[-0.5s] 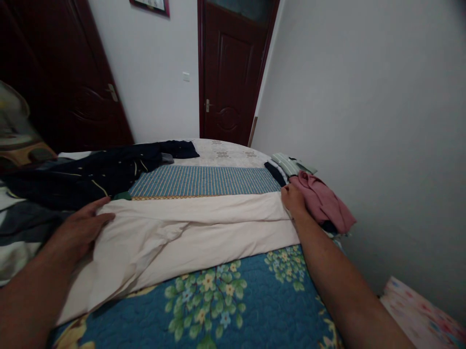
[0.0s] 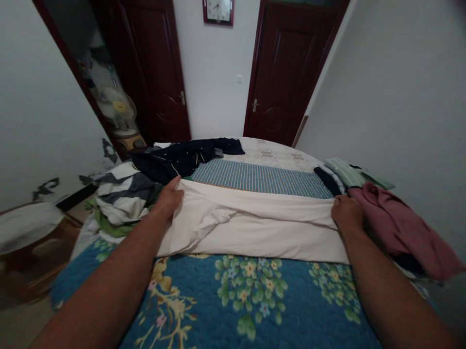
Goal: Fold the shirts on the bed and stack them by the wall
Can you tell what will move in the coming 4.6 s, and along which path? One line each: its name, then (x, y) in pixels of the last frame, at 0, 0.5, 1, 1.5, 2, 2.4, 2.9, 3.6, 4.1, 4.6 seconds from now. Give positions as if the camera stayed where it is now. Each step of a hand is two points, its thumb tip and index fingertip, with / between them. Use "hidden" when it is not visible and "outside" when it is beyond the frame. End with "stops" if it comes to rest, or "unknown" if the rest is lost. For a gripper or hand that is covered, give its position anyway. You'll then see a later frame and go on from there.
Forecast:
left hand: (184, 192)/(181, 176) (184, 190)/(186, 178) (183, 188)/(185, 178) (202, 232)/(206, 228) (181, 228)/(198, 217) (183, 221)/(186, 217) (192, 216)/(196, 218) (187, 210)/(196, 204) (185, 216)/(195, 205) (183, 204)/(189, 196)
right hand: (337, 201)/(335, 198) (293, 204)/(290, 196) (312, 205)/(314, 199) (320, 206)/(322, 203) (322, 205)/(324, 200) (264, 219)/(260, 208) (263, 217)/(258, 213) (209, 239)/(205, 235) (203, 245)/(203, 240) (204, 252)/(201, 252)

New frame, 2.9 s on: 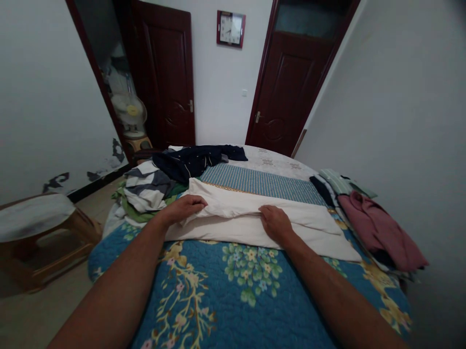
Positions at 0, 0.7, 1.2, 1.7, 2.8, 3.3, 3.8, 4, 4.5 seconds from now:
left hand: (204, 208)/(206, 211) (198, 204)/(205, 200) (195, 209)/(204, 201) (194, 200)/(199, 193) (197, 191)/(193, 180) (198, 191)/(198, 179) unknown
right hand: (263, 215)/(259, 212) (217, 229)/(214, 226) (212, 234)/(211, 230) (213, 238)/(210, 238) (215, 239)/(209, 237) (215, 239)/(210, 237) (215, 237)/(210, 233) (214, 238)/(212, 236) (250, 225)/(252, 211)

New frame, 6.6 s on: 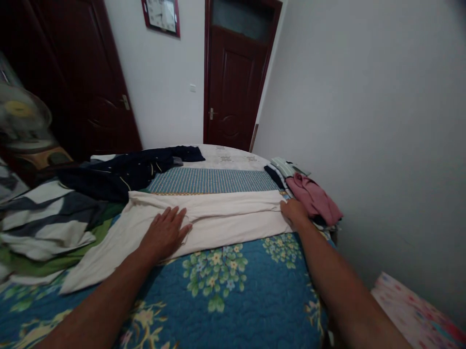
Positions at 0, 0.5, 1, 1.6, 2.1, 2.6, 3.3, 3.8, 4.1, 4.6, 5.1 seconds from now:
cream white shirt: (208, 220) (209, 219) (202, 220) (183, 224) (181, 225) (181, 225) (180, 223) (180, 225) (183, 224) (184, 223) (188, 226)
left hand: (188, 227)/(186, 212) (187, 226)/(185, 212) (188, 227)/(187, 212) (189, 227)/(188, 212) (193, 226)/(194, 210) (226, 241)/(225, 234) (224, 234)/(222, 236) (223, 230)/(225, 231) (241, 229)/(239, 214) (222, 240)/(223, 234) (172, 215)/(175, 216)

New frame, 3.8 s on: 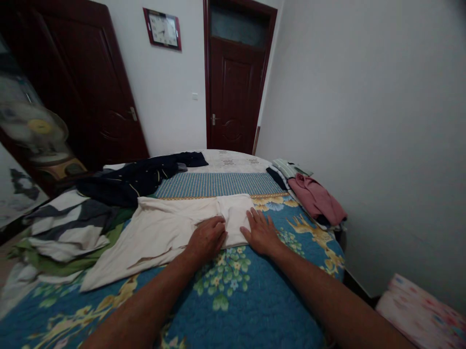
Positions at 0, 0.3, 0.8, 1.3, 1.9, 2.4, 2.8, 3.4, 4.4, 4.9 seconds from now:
cream white shirt: (186, 228) (188, 227) (189, 226) (193, 229) (182, 233) (174, 232) (171, 233) (173, 231) (169, 231) (169, 233)
left hand: (226, 232)/(228, 233) (243, 231)/(242, 217) (225, 241)/(226, 236) (178, 218)/(180, 219) (184, 212)/(187, 218) (188, 221)/(185, 210) (180, 221)/(187, 210) (195, 232)/(196, 216) (186, 232)/(190, 216) (184, 230)/(188, 214)
right hand: (241, 227)/(246, 212) (243, 230)/(246, 214) (256, 218)/(259, 209) (251, 211)/(255, 217) (217, 196)/(223, 198) (206, 200)/(207, 203) (202, 223)/(203, 211) (207, 208)/(211, 202) (223, 217)/(228, 205) (212, 211)/(212, 210)

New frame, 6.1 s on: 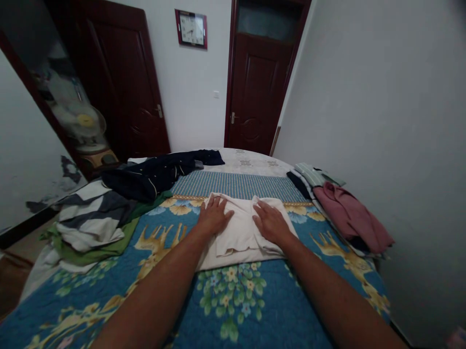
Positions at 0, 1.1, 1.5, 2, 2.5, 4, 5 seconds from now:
cream white shirt: (244, 231) (238, 228) (236, 223) (238, 228) (239, 227) (228, 230) (224, 230)
left hand: (232, 212)/(226, 200) (257, 238)/(255, 220) (266, 247)/(262, 251) (260, 264)/(265, 259) (255, 270)/(263, 267) (209, 220)/(210, 218) (225, 243)/(225, 229)
right hand: (255, 218)/(253, 207) (256, 216)/(252, 207) (256, 215)/(252, 205) (248, 205)/(249, 197) (257, 230)/(256, 215) (240, 204)/(245, 203) (224, 217)/(224, 207)

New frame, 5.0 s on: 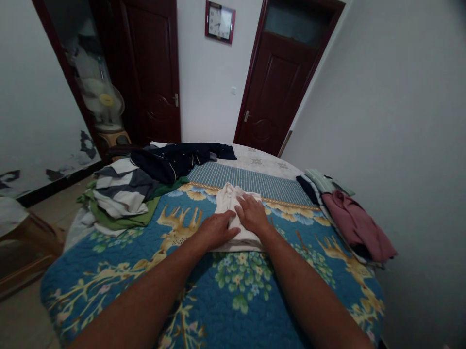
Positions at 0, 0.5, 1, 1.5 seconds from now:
left hand: (238, 230)/(237, 217) (236, 232)/(239, 219) (225, 217)/(230, 199) (229, 214)/(236, 203)

